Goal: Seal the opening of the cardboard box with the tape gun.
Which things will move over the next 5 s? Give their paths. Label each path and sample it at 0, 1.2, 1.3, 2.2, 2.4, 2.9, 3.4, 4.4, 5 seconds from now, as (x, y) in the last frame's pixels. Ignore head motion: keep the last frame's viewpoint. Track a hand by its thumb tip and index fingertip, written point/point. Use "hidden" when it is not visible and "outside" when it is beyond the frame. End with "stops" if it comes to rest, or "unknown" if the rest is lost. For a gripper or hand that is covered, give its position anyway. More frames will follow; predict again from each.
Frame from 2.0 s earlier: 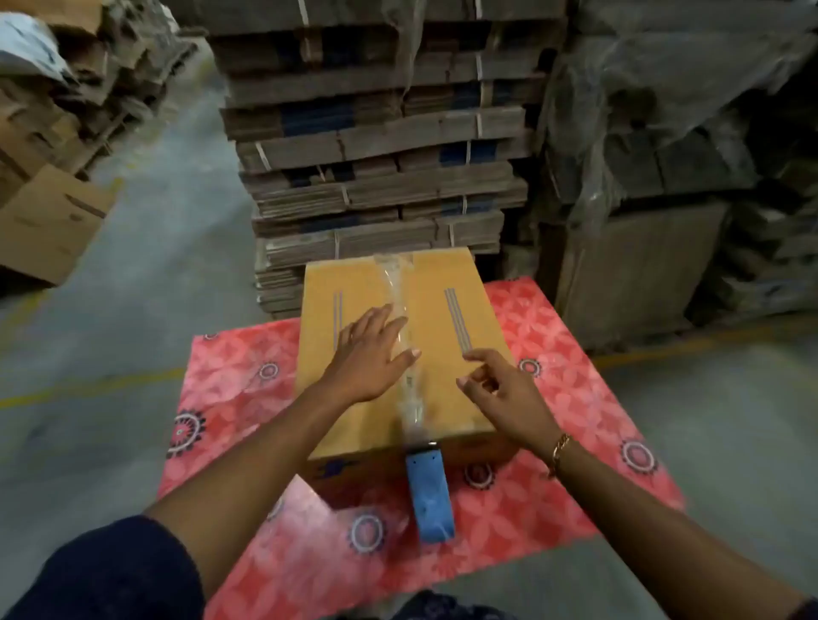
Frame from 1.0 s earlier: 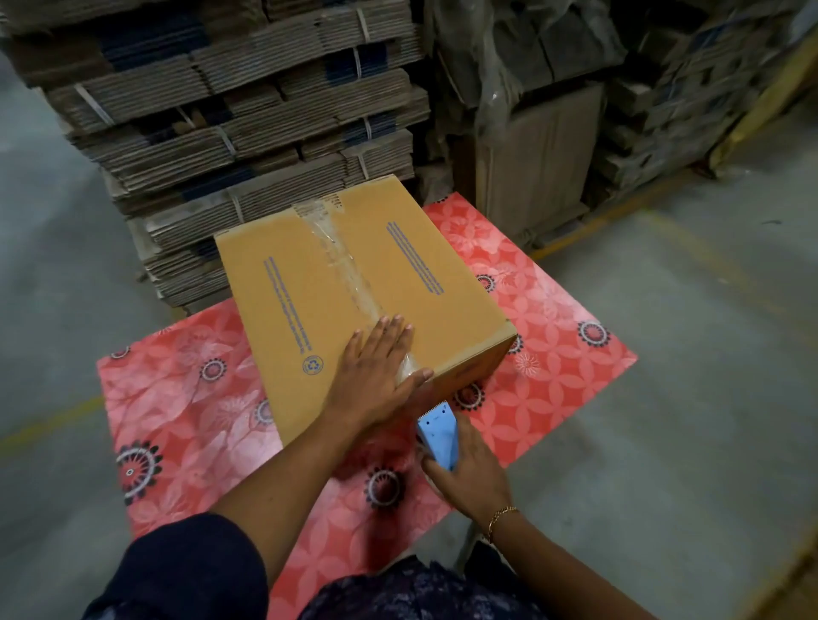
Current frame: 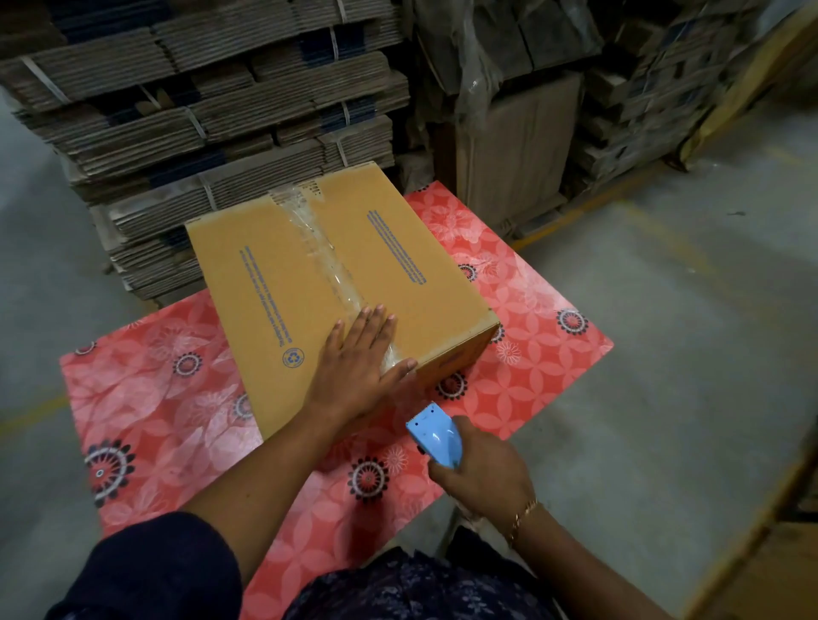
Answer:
blue tape gun with tape roll: (437, 437) (414, 450) stops
left hand: (409, 358)/(388, 314) (404, 363)/(396, 336) (409, 369)/(395, 338) (415, 391)/(393, 336) (410, 383)/(392, 339) (393, 403)/(391, 336) (392, 395)/(393, 336) (392, 401)/(393, 336) (390, 394)/(392, 336)
right hand: (432, 463)/(450, 431) (434, 377)/(441, 347) (431, 358)/(438, 316) (412, 375)/(404, 323) (418, 376)/(405, 323) (410, 386)/(404, 324) (425, 383)/(405, 325) (413, 392)/(405, 327) (429, 388)/(406, 333)

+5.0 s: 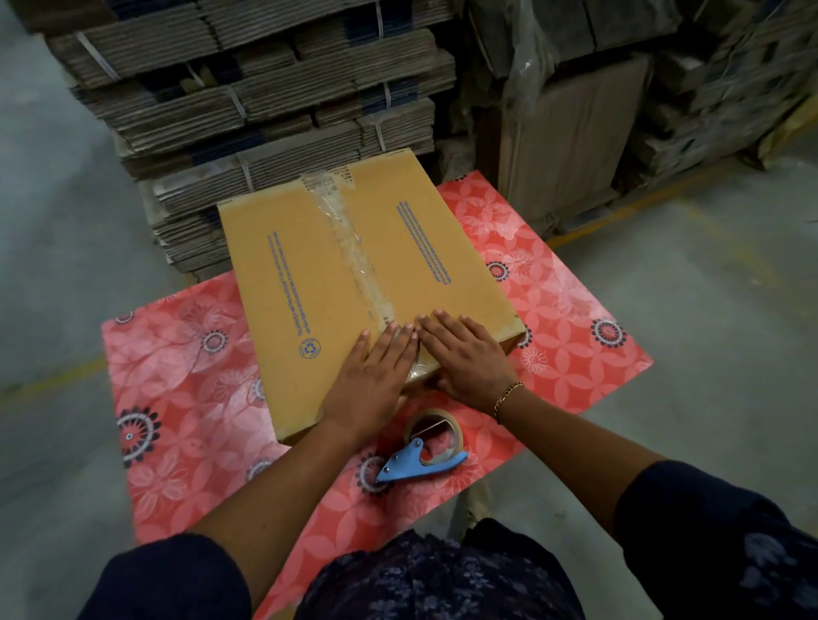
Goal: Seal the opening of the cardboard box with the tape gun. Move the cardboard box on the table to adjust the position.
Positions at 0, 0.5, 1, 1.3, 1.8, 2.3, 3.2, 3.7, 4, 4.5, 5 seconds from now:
brown cardboard box: (363, 288) (363, 288) (369, 287) (331, 300) (229, 325) (235, 330) (232, 341) stops
blue tape gun with tape roll: (424, 450) (424, 450) (424, 450) (424, 450) (424, 450) (424, 450) (425, 454) (363, 324) (272, 223) (205, 160) (141, 195)
left hand: (402, 393)/(410, 334) (391, 386)/(364, 337) (299, 353)/(273, 364) (251, 371)/(246, 385) (133, 417)/(130, 430) (146, 423)/(115, 435) (391, 431)/(394, 429) (341, 329)/(420, 345) (252, 242)/(326, 225) (193, 175)/(281, 177) (145, 201)/(205, 190)
right hand: (444, 390)/(425, 332) (452, 360)/(447, 309) (464, 284)/(471, 282) (427, 293)/(434, 295) (329, 313)/(351, 312) (340, 321)/(360, 319) (445, 444)/(457, 444) (379, 284)/(352, 256) (370, 217)/(367, 220) (293, 263)/(280, 301) (337, 374)/(352, 397)

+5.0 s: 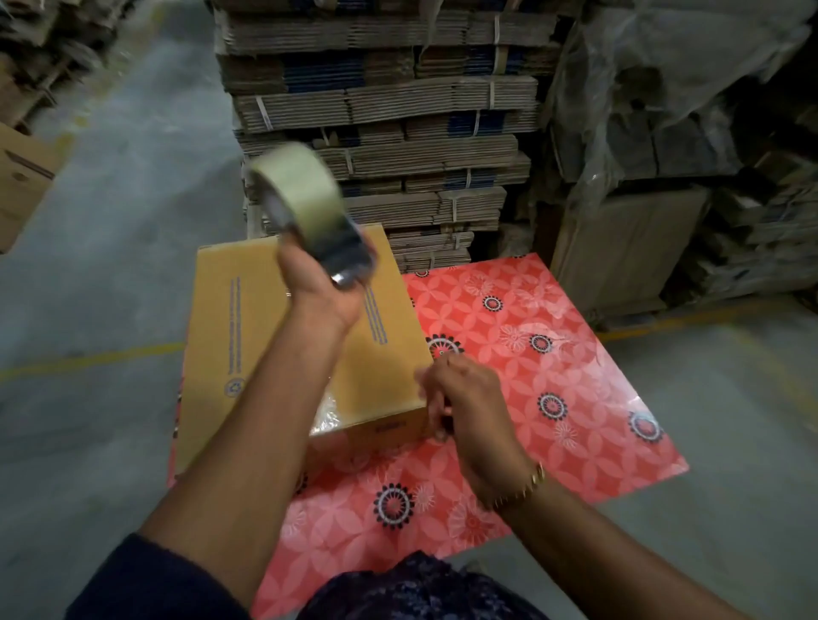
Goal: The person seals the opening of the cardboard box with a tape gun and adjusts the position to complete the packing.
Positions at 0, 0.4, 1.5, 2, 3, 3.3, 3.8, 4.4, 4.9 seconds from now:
blue tape gun with tape roll: (311, 211) (362, 204) (402, 322) (412, 353) stops
left hand: (311, 216)/(356, 217) (356, 215)/(399, 225) (400, 329)/(410, 334) (390, 353)/(378, 342) (430, 430)/(429, 429) (433, 436)/(431, 435) (438, 444)/(431, 421) (438, 430)/(438, 430) (439, 425)/(435, 428)
right hand: (417, 375)/(430, 394) (389, 304)/(378, 323) (442, 412)/(436, 425) (445, 443)/(436, 454) (462, 439)/(466, 432) (461, 434)/(461, 423) (465, 425)/(467, 423) (460, 420)/(457, 403) (460, 417)/(459, 410)

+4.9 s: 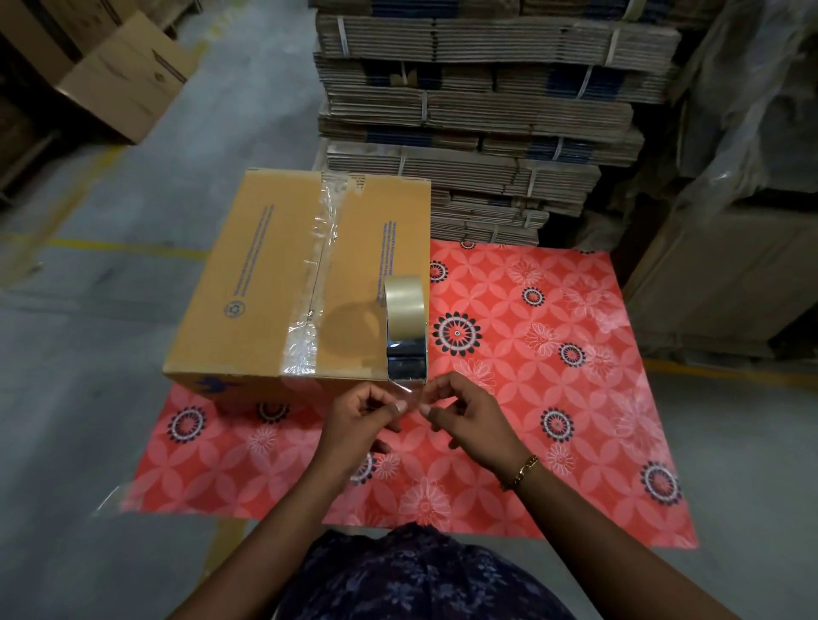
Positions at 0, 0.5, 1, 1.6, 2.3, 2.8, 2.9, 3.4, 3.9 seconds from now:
blue tape gun with tape roll: (405, 325) (405, 325) (405, 325) (405, 325) (405, 325) (410, 315) (426, 311) (549, 347) (561, 346)
left hand: (401, 405)/(395, 407) (407, 406)/(394, 407) (412, 398)/(404, 399) (403, 401)/(410, 406) (364, 388)/(368, 397) (373, 314)/(377, 316) (386, 320)/(388, 318) (477, 351)/(470, 325) (509, 376)/(496, 351)
right hand: (426, 405)/(428, 397) (426, 410)/(431, 415) (420, 397)/(420, 406) (426, 398)/(424, 406) (452, 358)/(447, 356) (388, 351)/(417, 329) (404, 350)/(428, 330) (522, 370)/(525, 359) (543, 361)/(542, 365)

